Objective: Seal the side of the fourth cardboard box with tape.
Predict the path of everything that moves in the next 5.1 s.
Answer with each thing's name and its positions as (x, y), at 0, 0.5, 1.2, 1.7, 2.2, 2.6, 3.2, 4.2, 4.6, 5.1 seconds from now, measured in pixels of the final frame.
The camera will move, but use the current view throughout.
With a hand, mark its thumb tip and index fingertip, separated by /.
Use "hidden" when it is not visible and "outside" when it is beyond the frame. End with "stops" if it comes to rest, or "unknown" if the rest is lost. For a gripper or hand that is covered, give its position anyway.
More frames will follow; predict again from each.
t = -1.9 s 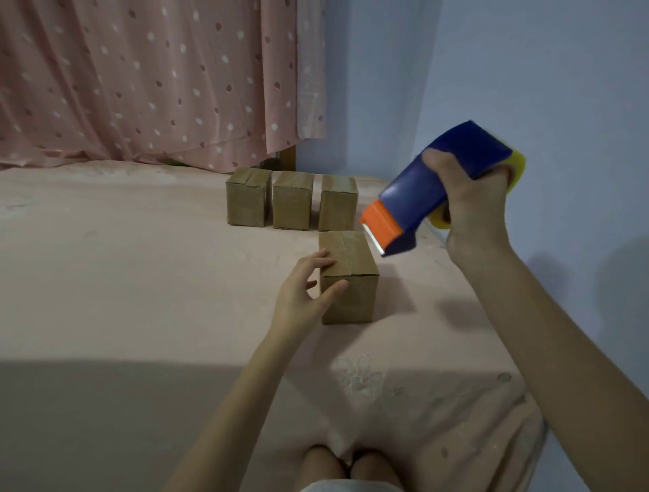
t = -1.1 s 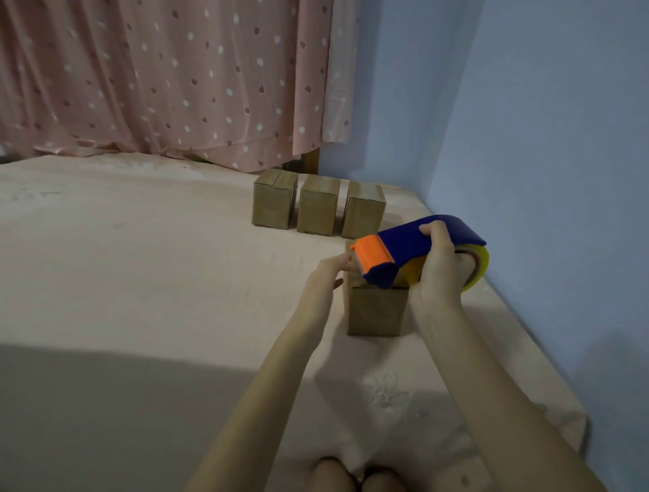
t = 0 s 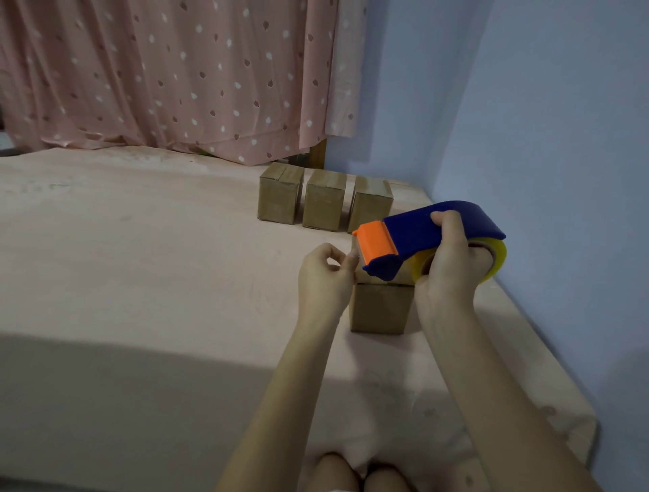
blue and orange tape dispenser with yellow roll: (432, 239) (456, 236) (442, 227) (436, 227) (436, 228) (436, 228) (436, 230) (508, 223) (500, 243) (501, 247)
small brown cardboard box: (381, 291) (381, 291) (381, 291) (381, 291) (381, 291) (381, 291) (381, 291) (391, 283) stops
left hand: (350, 250)/(349, 263) (336, 247)/(328, 266) (336, 256)/(330, 278) (338, 267)/(334, 291) (351, 279)/(343, 303) (337, 290)/(336, 306) (348, 279)/(358, 258) (376, 317)/(367, 290) (374, 323)/(366, 292) (431, 309)/(424, 266)
right hand: (431, 213)/(458, 215) (452, 206)/(485, 204) (403, 214)/(443, 198) (390, 219)/(429, 201) (391, 219)/(429, 205) (390, 220)/(432, 203) (392, 218)/(429, 203) (493, 196)/(502, 197) (468, 228)/(487, 222) (470, 230)/(492, 224)

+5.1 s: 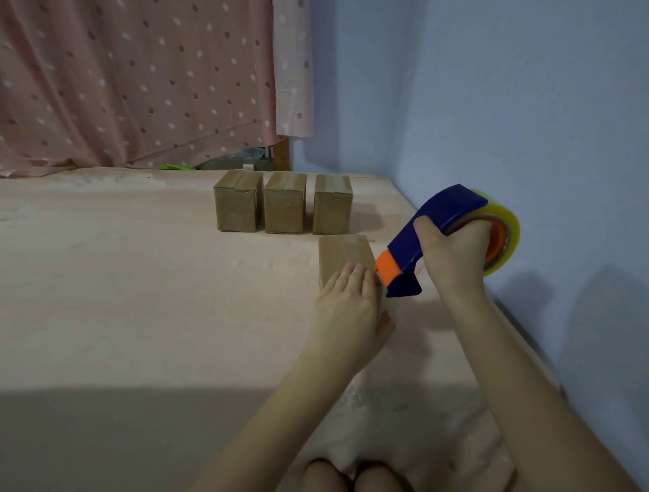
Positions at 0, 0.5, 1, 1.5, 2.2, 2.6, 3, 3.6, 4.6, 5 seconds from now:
blue and orange tape dispenser with yellow roll: (449, 232) (464, 248) (507, 238) (463, 252) (447, 238) (478, 254) (478, 259) (478, 248) (432, 288) (435, 288)
left hand: (389, 304)/(379, 260) (392, 314)/(381, 254) (396, 313)/(384, 254) (399, 317)/(388, 256) (399, 310)/(383, 254) (373, 261)/(364, 275) (473, 225)/(459, 251) (463, 271)/(458, 255) (426, 316)/(414, 292) (336, 303)/(341, 301)
right hand: (417, 219)/(440, 211) (460, 217)/(478, 215) (496, 213)/(509, 207) (420, 238)/(450, 230) (395, 239)/(415, 236) (433, 253)/(457, 243) (424, 277)/(443, 243) (464, 280)/(463, 254) (445, 324)/(452, 300) (400, 281)/(390, 260)

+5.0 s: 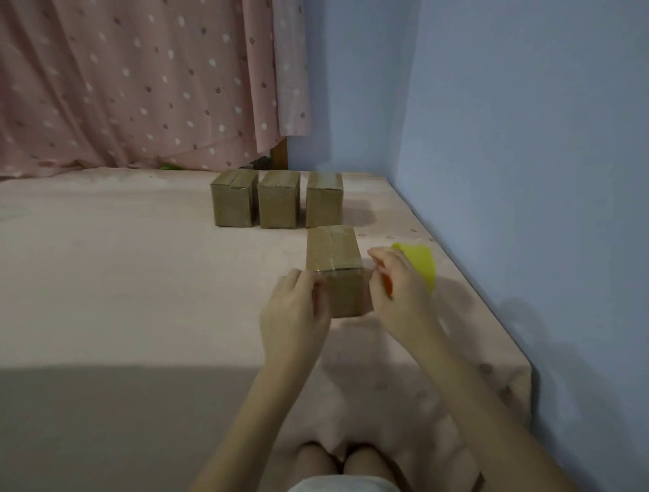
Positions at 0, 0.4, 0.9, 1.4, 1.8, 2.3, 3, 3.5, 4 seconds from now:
small brown cardboard box: (336, 271) (335, 272) (322, 281) (318, 278) (319, 278) (322, 278) (321, 273) stops
left hand: (316, 288)/(321, 287) (301, 292)/(303, 266) (294, 300)/(294, 280) (314, 294)/(309, 270) (316, 294)/(310, 271) (318, 293)/(313, 270) (312, 288)/(314, 262) (292, 281)/(301, 257) (300, 279)/(304, 260)
right hand: (375, 267)/(367, 249) (359, 282)/(360, 253) (346, 292)/(348, 267) (351, 290)/(353, 291) (360, 288)/(361, 294) (352, 295)/(356, 299) (368, 276)/(356, 261) (353, 276)/(337, 262) (343, 276)/(338, 258)

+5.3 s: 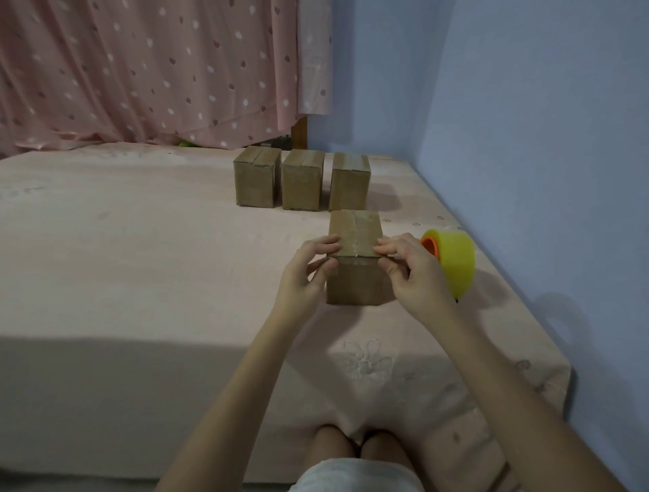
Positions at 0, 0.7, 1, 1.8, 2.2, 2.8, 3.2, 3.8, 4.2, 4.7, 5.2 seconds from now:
blue and orange tape dispenser with yellow roll: (449, 263) (449, 263) (449, 263) (449, 263) (449, 263) (449, 263) (449, 263) (449, 263) (449, 263) (452, 283) (446, 283)
small brown cardboard box: (356, 257) (355, 256) (356, 257) (339, 233) (336, 264) (333, 261) (373, 262) (383, 267) stops
left hand: (331, 259)/(337, 250) (335, 256)/(340, 244) (325, 255)/(337, 239) (335, 250)/(306, 227) (298, 248)/(303, 242) (361, 274)/(319, 256) (389, 279)/(364, 240) (382, 272)/(365, 225) (396, 275)/(392, 248) stops
right hand: (380, 259)/(374, 251) (373, 258)/(371, 250) (387, 251)/(372, 246) (389, 194)/(377, 195) (383, 265)/(375, 248) (376, 221)/(365, 221) (401, 260)/(401, 239) (458, 266)/(450, 248) (427, 309)/(448, 275) (424, 318)/(436, 298) (415, 321)/(415, 289)

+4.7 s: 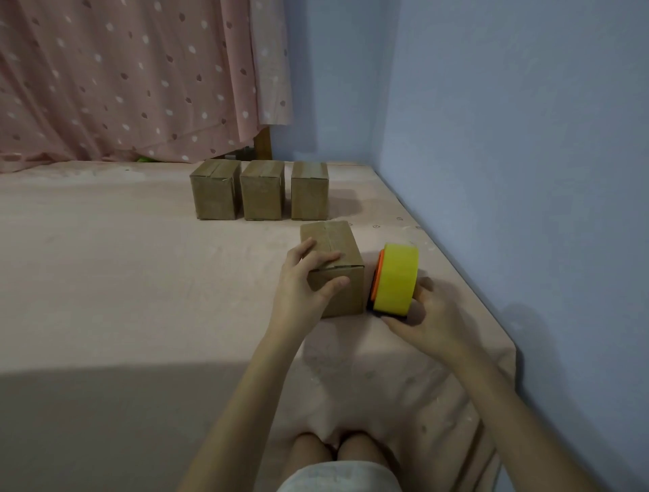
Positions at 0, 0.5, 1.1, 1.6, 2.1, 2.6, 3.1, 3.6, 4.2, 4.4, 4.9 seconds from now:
blue and orange tape dispenser with yellow roll: (394, 280) (389, 281) (438, 238) (415, 218) (400, 220) (439, 227) (419, 239) (412, 237) (405, 239) (407, 240) (396, 246)
left hand: (346, 278)/(341, 252) (346, 277)/(341, 252) (347, 276)/(344, 253) (430, 236)/(385, 184) (410, 218)/(371, 165) (356, 261)/(361, 262) (364, 248)/(385, 270) (349, 250)/(363, 268) (336, 236)/(354, 261) (341, 254)/(356, 268) (327, 247)/(341, 279)
right hand: (381, 316)/(391, 296) (372, 319)/(373, 289) (398, 259)/(399, 257) (370, 246)/(387, 256) (359, 257)/(375, 253) (448, 186)/(454, 182) (444, 196)/(438, 199) (444, 194)/(430, 202) (407, 214)/(423, 210) (409, 215)/(427, 211) (409, 227)/(412, 224)

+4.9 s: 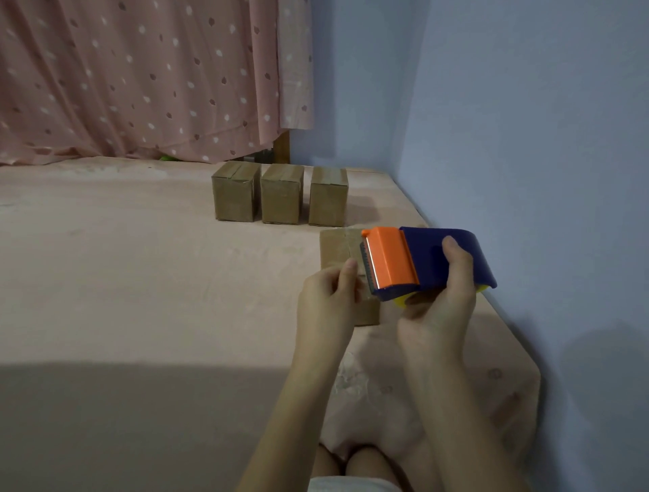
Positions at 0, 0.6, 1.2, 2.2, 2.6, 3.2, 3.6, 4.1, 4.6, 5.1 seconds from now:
blue and orange tape dispenser with yellow roll: (427, 263) (477, 262) (434, 230) (416, 215) (414, 216) (414, 217) (414, 217) (416, 218) (443, 224) (459, 230)
left hand: (350, 257)/(364, 292) (316, 257)/(322, 290) (299, 251)/(300, 275) (304, 263)/(308, 287) (315, 272)/(311, 286) (313, 277)/(317, 303) (329, 286)/(315, 266) (358, 285)/(350, 273) (365, 288)/(346, 281) (363, 295)/(350, 276)
right hand: (437, 242)/(438, 238) (477, 236)/(496, 235) (385, 221)/(425, 201) (363, 215)/(395, 191) (360, 217)/(391, 193) (358, 218)/(390, 196) (360, 217)/(391, 195) (366, 214)/(397, 192) (412, 209)/(435, 198) (434, 212)/(453, 204)

